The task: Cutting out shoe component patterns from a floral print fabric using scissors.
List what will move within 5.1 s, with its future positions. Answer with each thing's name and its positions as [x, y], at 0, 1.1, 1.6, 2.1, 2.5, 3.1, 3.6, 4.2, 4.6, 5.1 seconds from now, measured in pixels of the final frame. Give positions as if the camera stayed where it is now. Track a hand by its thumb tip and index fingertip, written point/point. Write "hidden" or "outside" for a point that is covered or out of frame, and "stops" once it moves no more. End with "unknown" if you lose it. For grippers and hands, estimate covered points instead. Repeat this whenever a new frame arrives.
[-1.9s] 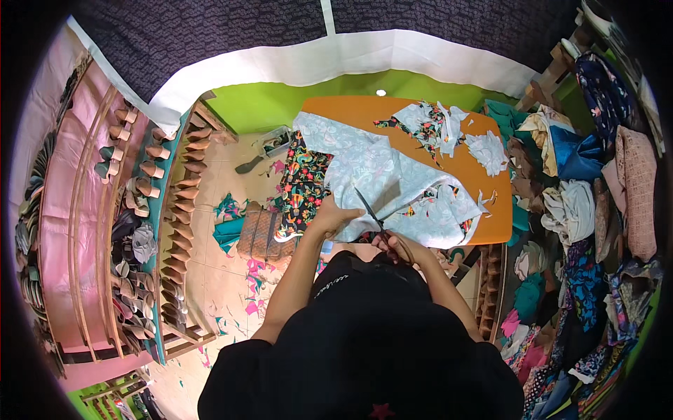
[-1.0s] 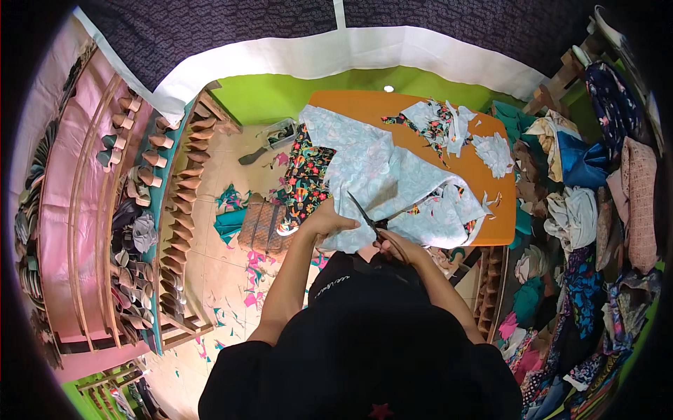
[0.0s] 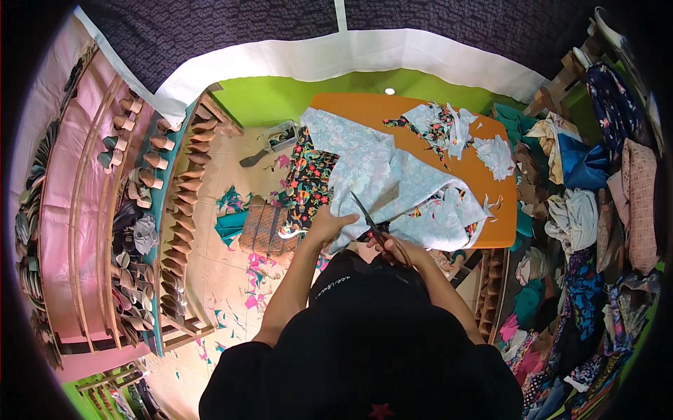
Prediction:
large metal scissors: [374, 228] [373, 227] [371, 226] [370, 225] [372, 225] [378, 229] [367, 225] [360, 226] [361, 225] [370, 230]
left hand: [359, 217]/[353, 214] [357, 213]/[350, 212] [355, 214]/[349, 212] [357, 218]/[352, 212] [359, 219]/[354, 211] [347, 210]/[344, 199] [355, 220]/[350, 211] [348, 224]/[343, 215] [351, 228]/[346, 218] [348, 211]/[343, 205]

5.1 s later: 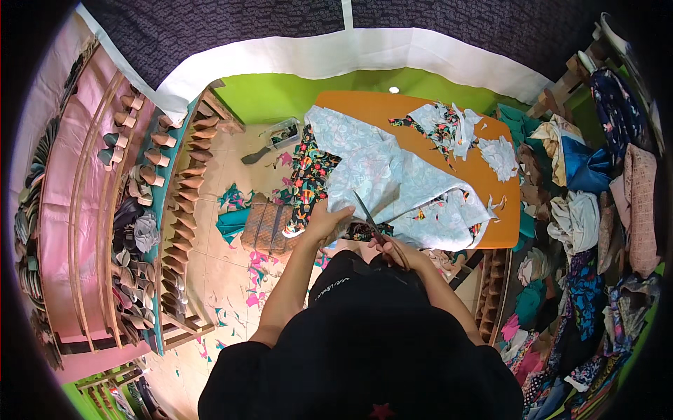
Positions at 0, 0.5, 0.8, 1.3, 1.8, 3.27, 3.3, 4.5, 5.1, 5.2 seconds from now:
large metal scissors: [375, 230] [369, 229] [369, 229] [371, 230] [371, 225] [393, 245] [394, 246] [389, 256] [365, 259] [366, 257]
large floral fabric with pale backing: [386, 181] [384, 182] [385, 183] [384, 183] [385, 182] [389, 190] [389, 191] [382, 207] stops
left hand: [353, 211]/[348, 205] [354, 216]/[347, 208] [351, 214]/[345, 206] [346, 209]/[340, 199] [353, 212]/[350, 204] [372, 233]/[367, 218] [373, 238]/[366, 218] [350, 259]/[326, 243] stops
right hand: [383, 244]/[374, 247] [380, 239]/[368, 248] [382, 242]/[369, 252] [384, 246]/[372, 251] [379, 242]/[365, 246] [407, 266]/[393, 277] [408, 266]/[394, 277] [403, 261]/[402, 273] [378, 263]/[379, 273] [377, 263]/[379, 274]

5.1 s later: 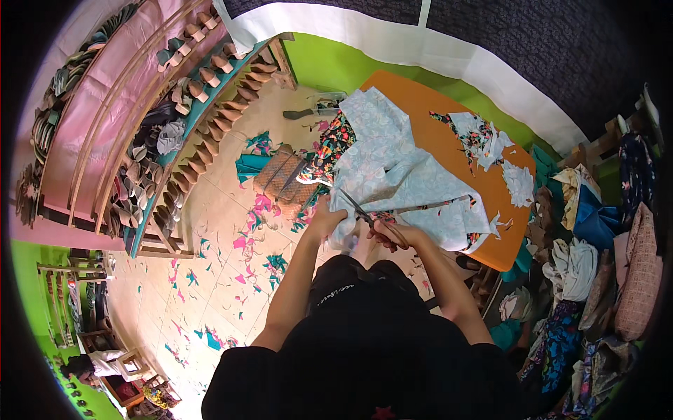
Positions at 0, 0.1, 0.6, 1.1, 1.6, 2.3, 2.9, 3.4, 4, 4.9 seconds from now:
large metal scissors: [366, 216] [368, 215] [365, 217] [363, 213] [364, 214] [366, 214] [369, 221] [374, 225] [397, 242] [435, 161]
large floral fabric with pale backing: [395, 175] [398, 175] [399, 175] [399, 175] [400, 174] [401, 174] [399, 174] [399, 175] [400, 172] [413, 159]
left hand: [351, 212]/[334, 196] [353, 211]/[334, 197] [351, 210]/[333, 196] [351, 209]/[334, 199] [353, 209]/[337, 199] [350, 209]/[334, 200] [347, 209]/[333, 199] [350, 212]/[336, 201] [347, 211]/[344, 205] [389, 158]/[392, 157]
right hand: [377, 221]/[373, 239] [376, 221]/[373, 240] [374, 223]/[376, 245] [375, 214]/[367, 240] [374, 218]/[373, 243] [378, 218]/[376, 243] [379, 225]/[377, 246] [382, 229]/[379, 249] [404, 252]/[400, 258] [420, 163]/[437, 168]

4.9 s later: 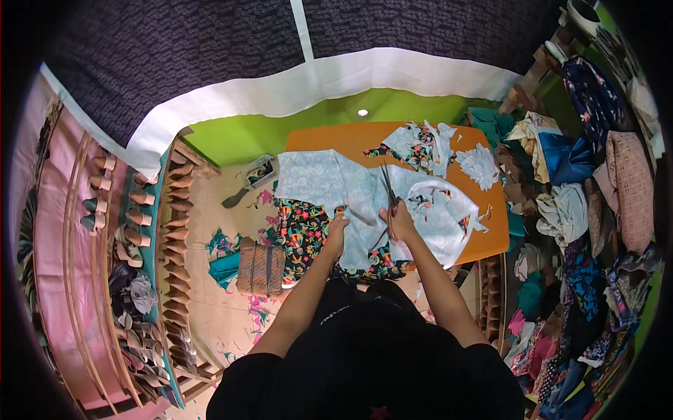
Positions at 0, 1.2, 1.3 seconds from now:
large metal scissors: [392, 198] [398, 274] [399, 272]
left hand: [348, 220]/[350, 217] [347, 253]/[348, 249] [351, 254]/[350, 248]
right hand: [381, 211]/[397, 202] [404, 285]/[405, 292] [402, 283]/[402, 289]

